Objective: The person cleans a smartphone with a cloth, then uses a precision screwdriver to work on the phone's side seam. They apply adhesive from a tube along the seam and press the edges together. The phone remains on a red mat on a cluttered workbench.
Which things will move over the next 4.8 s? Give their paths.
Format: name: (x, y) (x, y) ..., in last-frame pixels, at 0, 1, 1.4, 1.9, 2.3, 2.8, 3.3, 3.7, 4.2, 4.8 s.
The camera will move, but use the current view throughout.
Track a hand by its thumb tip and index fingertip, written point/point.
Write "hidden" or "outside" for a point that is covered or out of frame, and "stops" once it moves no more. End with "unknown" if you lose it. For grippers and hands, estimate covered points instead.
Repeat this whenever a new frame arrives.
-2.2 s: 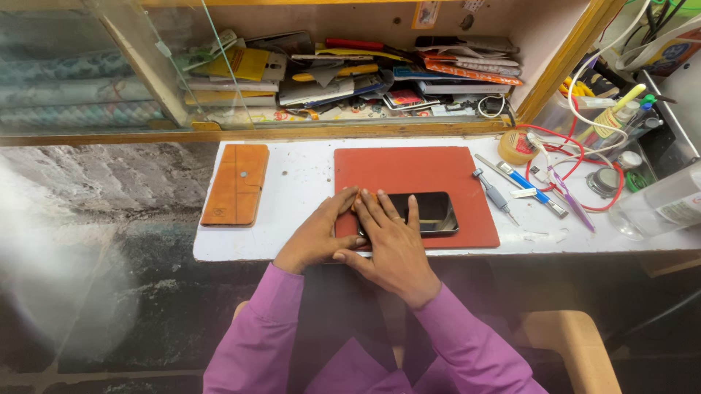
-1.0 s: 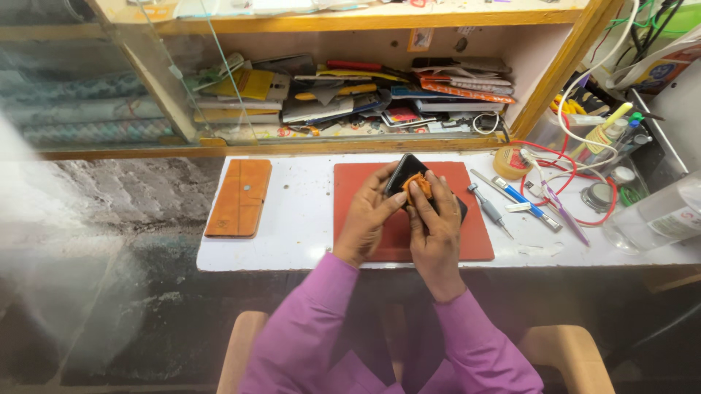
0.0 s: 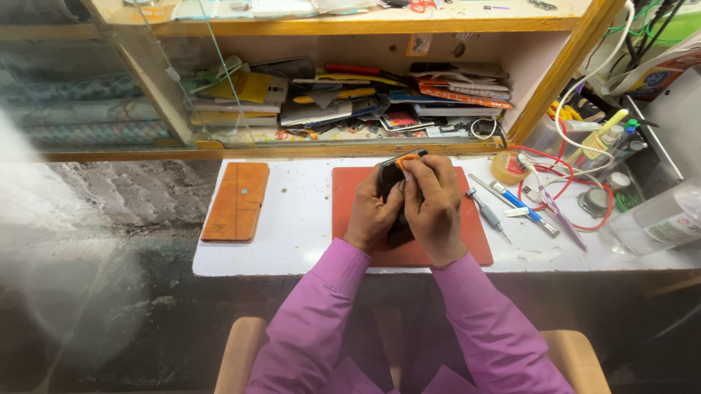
small orange cloth: (407, 162) (393, 161) (392, 163) (403, 158) (401, 159) (406, 161) (411, 160) (343, 339) (396, 173) (423, 194)
left hand: (404, 182)/(403, 166) (398, 183)/(398, 166) (397, 183)/(398, 163) (399, 181)/(399, 168) (401, 182)/(401, 163) (400, 182)/(401, 169) (401, 182)/(400, 171) (394, 178)/(395, 165) (378, 176)/(385, 174) (351, 192)/(366, 191)
right hand: (408, 172)/(408, 161) (403, 181)/(392, 159) (400, 179)/(390, 161) (416, 175)/(403, 155) (408, 175)/(398, 156) (415, 165)/(407, 156) (423, 164)/(416, 155) (381, 351)/(362, 340) (400, 187)/(397, 165) (411, 221)/(427, 189)

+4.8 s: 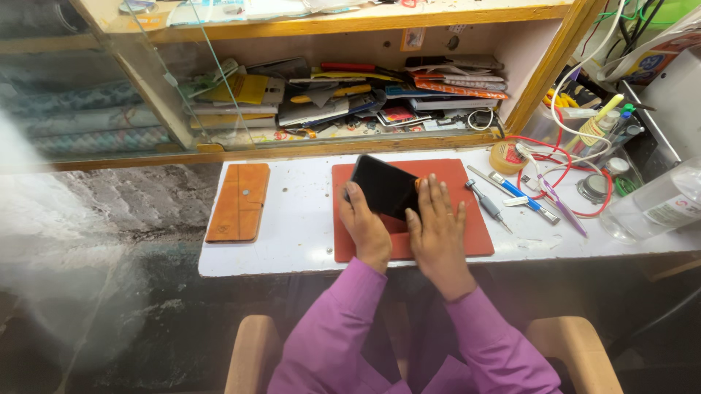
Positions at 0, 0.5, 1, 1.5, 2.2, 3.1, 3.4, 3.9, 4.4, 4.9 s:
black smartphone: (390, 188) (380, 207) (382, 206) (384, 209) (383, 208) (384, 209) (383, 210) (382, 210) stops
small orange cloth: (419, 185) (407, 202) (343, 226) (412, 201) (414, 187) (437, 187) stops
left hand: (348, 186)/(364, 184) (354, 212)/(353, 190) (319, 191)/(350, 188) (335, 197)/(351, 189) (337, 197)/(350, 190) (338, 198)/(354, 188) (339, 198)/(356, 190) (335, 216)/(331, 201) (398, 345)/(397, 332) (395, 392)/(392, 378)
right hand: (409, 213)/(424, 180) (398, 230)/(413, 196) (332, 273)/(354, 221) (385, 234)/(421, 194) (389, 219)/(424, 182) (383, 239)/(397, 182) (377, 239)/(383, 184) (379, 237)/(389, 177) (377, 237)/(391, 169) (376, 234)/(382, 170)

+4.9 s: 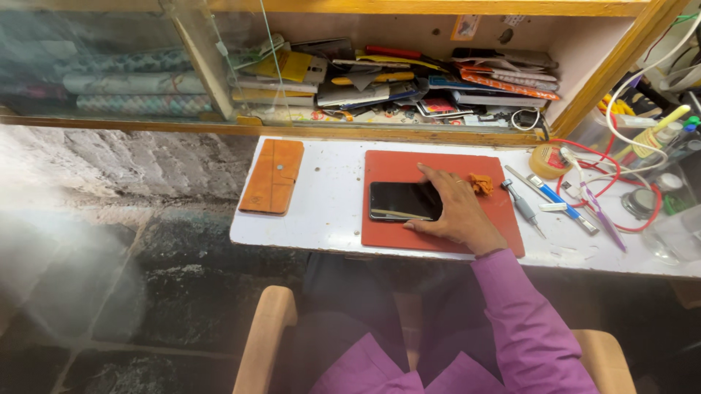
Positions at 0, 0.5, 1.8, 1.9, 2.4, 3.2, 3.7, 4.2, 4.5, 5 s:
black smartphone: (412, 201) (411, 201) (417, 199) (419, 202) stops
small orange cloth: (480, 184) (480, 184) (480, 184) (480, 184) (486, 188) (438, 183) (402, 179) (390, 182) (389, 210) (404, 179)
left hand: (408, 386)/(405, 372) outside/(396, 381) (386, 188)/(390, 175) (384, 189)/(388, 175) (377, 189)/(388, 178) (375, 190)/(388, 188) (376, 190)/(392, 185) (375, 190)/(391, 186) (375, 187)/(390, 190) (378, 190)/(393, 183)
right hand: (407, 227)/(420, 163) (407, 229)/(415, 173) (413, 221)/(444, 160) (441, 193)/(464, 159) (484, 184)/(480, 179) (357, 249)/(387, 197) (368, 235)/(399, 182) (386, 214)/(384, 186) (389, 237)/(386, 209) (393, 217)/(403, 181)

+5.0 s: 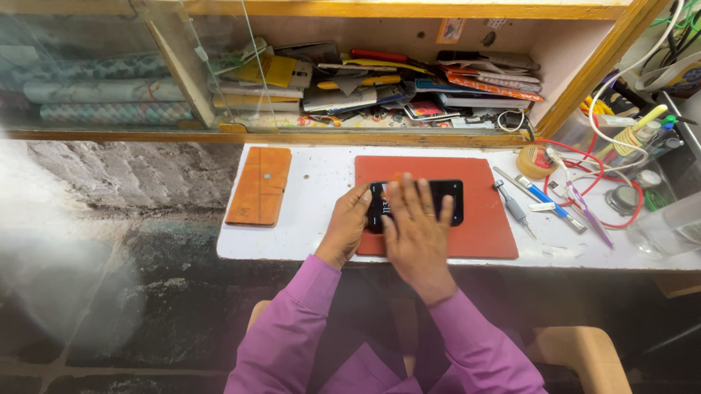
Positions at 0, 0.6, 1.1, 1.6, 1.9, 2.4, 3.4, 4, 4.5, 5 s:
small orange cloth: (396, 181) (387, 183) (471, 190) (431, 187) (434, 184) (460, 183) (454, 187) (454, 188) (451, 186) (448, 199)
left hand: (369, 191)/(384, 183) (372, 192)/(386, 184) (374, 192)/(386, 182) (375, 192)/(388, 184) (375, 192)/(387, 183) (375, 192)/(386, 181) (386, 206)/(389, 183) (385, 205)/(389, 185) (386, 204)/(391, 188) (380, 200)/(388, 190)
right hand: (386, 218)/(395, 182) (376, 228)/(385, 188) (474, 200)/(469, 176) (438, 193)/(422, 182) (442, 191)/(426, 175) (466, 192)/(459, 168) (435, 207)/(459, 173) (437, 207)/(462, 175) (430, 211)/(455, 176) (425, 226)/(455, 187)

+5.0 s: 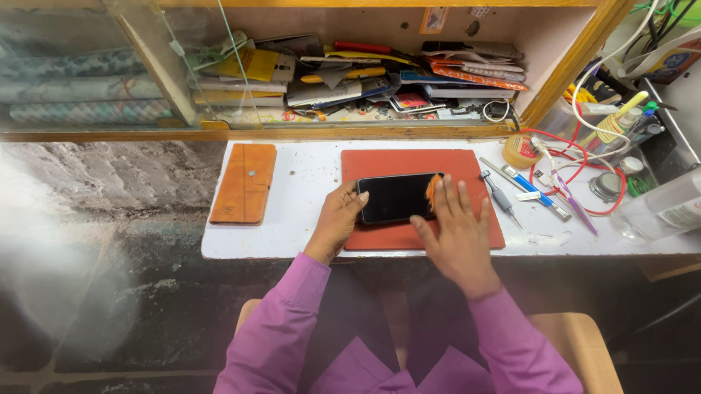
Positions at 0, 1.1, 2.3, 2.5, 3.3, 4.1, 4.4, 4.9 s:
black smartphone: (401, 198) (404, 199) (423, 203) (406, 203) (410, 194) (412, 195) (409, 194) (414, 199)
small orange cloth: (434, 192) (444, 210) (367, 192) (445, 183) (491, 152) stops
grey precision screwdriver: (501, 198) (501, 198) (501, 198) (501, 198) (501, 198) (501, 198) (505, 190) (472, 213)
left hand: (366, 195)/(373, 185) (367, 196)/(373, 187) (372, 206)/(379, 190) (377, 207)/(379, 190) (376, 204)/(374, 194) (379, 205)/(381, 190) (381, 205)/(379, 190) (389, 210)/(390, 195)
right hand: (411, 219)/(440, 179) (423, 240)/(455, 204) (358, 226)/(377, 183) (449, 196)/(450, 173) (547, 207)/(555, 200) (509, 205)/(521, 194) (501, 202)/(511, 189) (472, 206)/(469, 206)

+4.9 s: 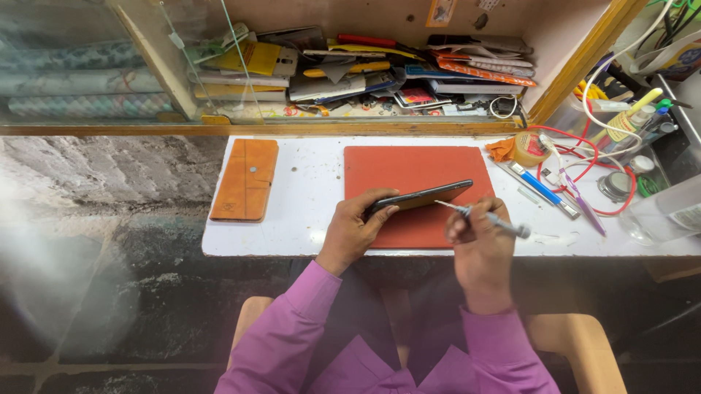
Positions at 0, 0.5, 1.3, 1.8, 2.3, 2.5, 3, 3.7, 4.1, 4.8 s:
grey precision screwdriver: (489, 219) (442, 237) (474, 232) (454, 226) (447, 230) (446, 230) (447, 230) (450, 229) (453, 228) (471, 228)
left hand: (395, 209)/(396, 193) (395, 210)/(397, 194) (396, 210)/(398, 194) (395, 210)/(398, 193) (394, 210)/(397, 194) (394, 209)/(397, 193) (394, 210)/(397, 193) (395, 210)/(398, 194) (395, 211)/(398, 194) (394, 224)/(406, 206)
right hand: (482, 207)/(478, 206) (423, 221)/(427, 207) (450, 222)/(449, 215) (427, 213)/(435, 201) (423, 212)/(428, 206) (424, 211)/(428, 204) (425, 210)/(430, 204) (427, 210)/(431, 204) (429, 211)/(435, 204) (440, 225)/(440, 217)

